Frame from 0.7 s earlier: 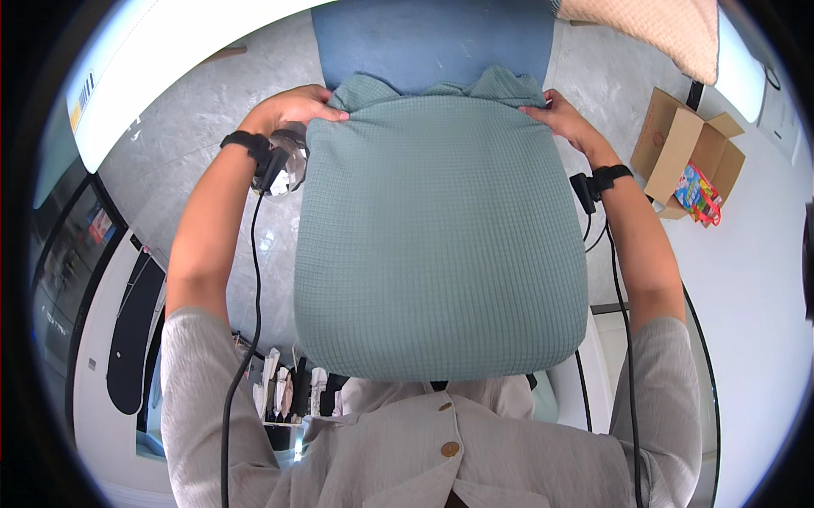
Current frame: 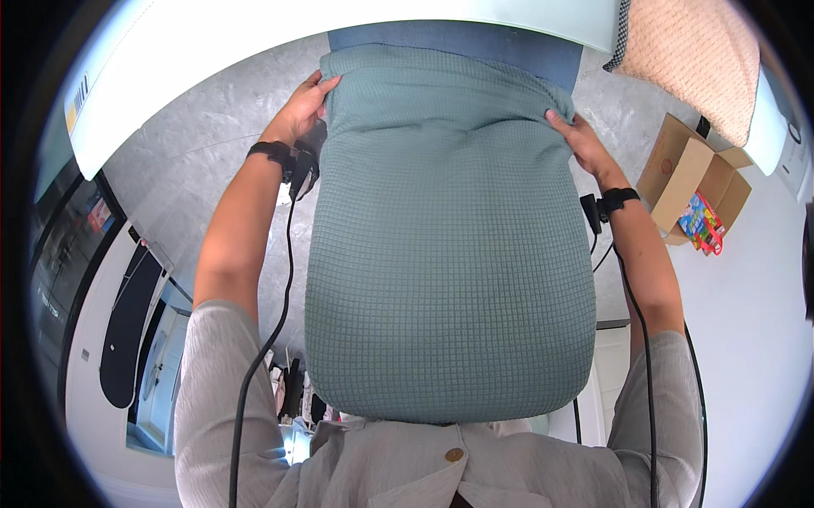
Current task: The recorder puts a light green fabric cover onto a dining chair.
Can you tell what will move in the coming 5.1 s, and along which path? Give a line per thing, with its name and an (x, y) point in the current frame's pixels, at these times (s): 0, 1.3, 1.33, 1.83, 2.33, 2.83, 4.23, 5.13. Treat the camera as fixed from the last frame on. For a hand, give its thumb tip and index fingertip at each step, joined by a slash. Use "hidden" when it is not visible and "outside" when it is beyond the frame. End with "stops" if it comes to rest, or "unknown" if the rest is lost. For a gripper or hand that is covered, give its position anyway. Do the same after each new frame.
light green fabric chair cover: (449, 235) (437, 266) (437, 265) (441, 228) (441, 217) (442, 212) (442, 215) (434, 217)
left hand: (338, 74)/(340, 75) (347, 162)/(348, 158) (342, 160)/(345, 157) (351, 54)/(360, 63) (353, 23)/(352, 30) (354, 42)/(359, 44) (365, 252)/(370, 231) (361, 178)/(359, 170)
right hand: (550, 113)/(553, 112) (541, 189)/(530, 186) (547, 186)/(533, 183) (577, 144)/(566, 151) (579, 66)/(569, 61) (556, 67)/(552, 61) (525, 235)/(512, 238) (513, 189)/(512, 187)

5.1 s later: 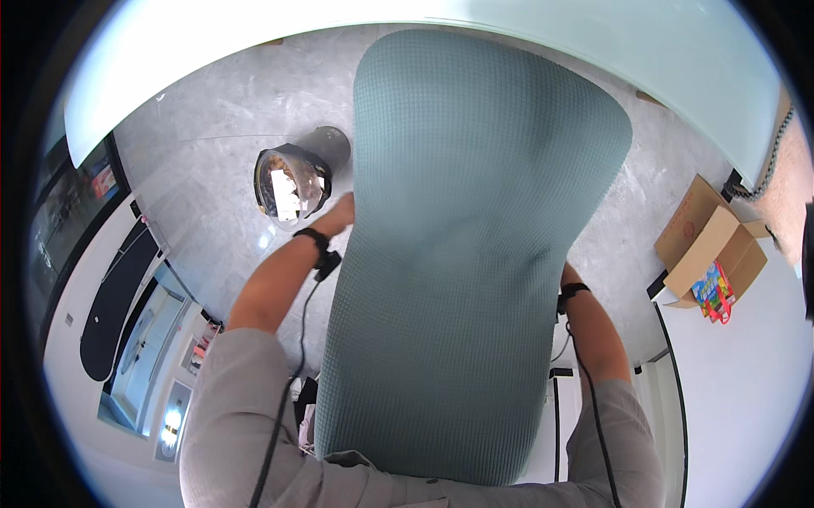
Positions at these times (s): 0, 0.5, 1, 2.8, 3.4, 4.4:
left hand: (384, 205)/(384, 194) (400, 214)/(369, 195) (359, 240)/(352, 238) (380, 233)/(383, 221) (397, 236)/(406, 228) (381, 216)/(385, 212)
right hand: (542, 244)/(541, 240) (561, 243)/(579, 251) (564, 286)/(570, 287) (536, 278)/(530, 268) (533, 263)/(518, 260) (525, 260)/(510, 260)

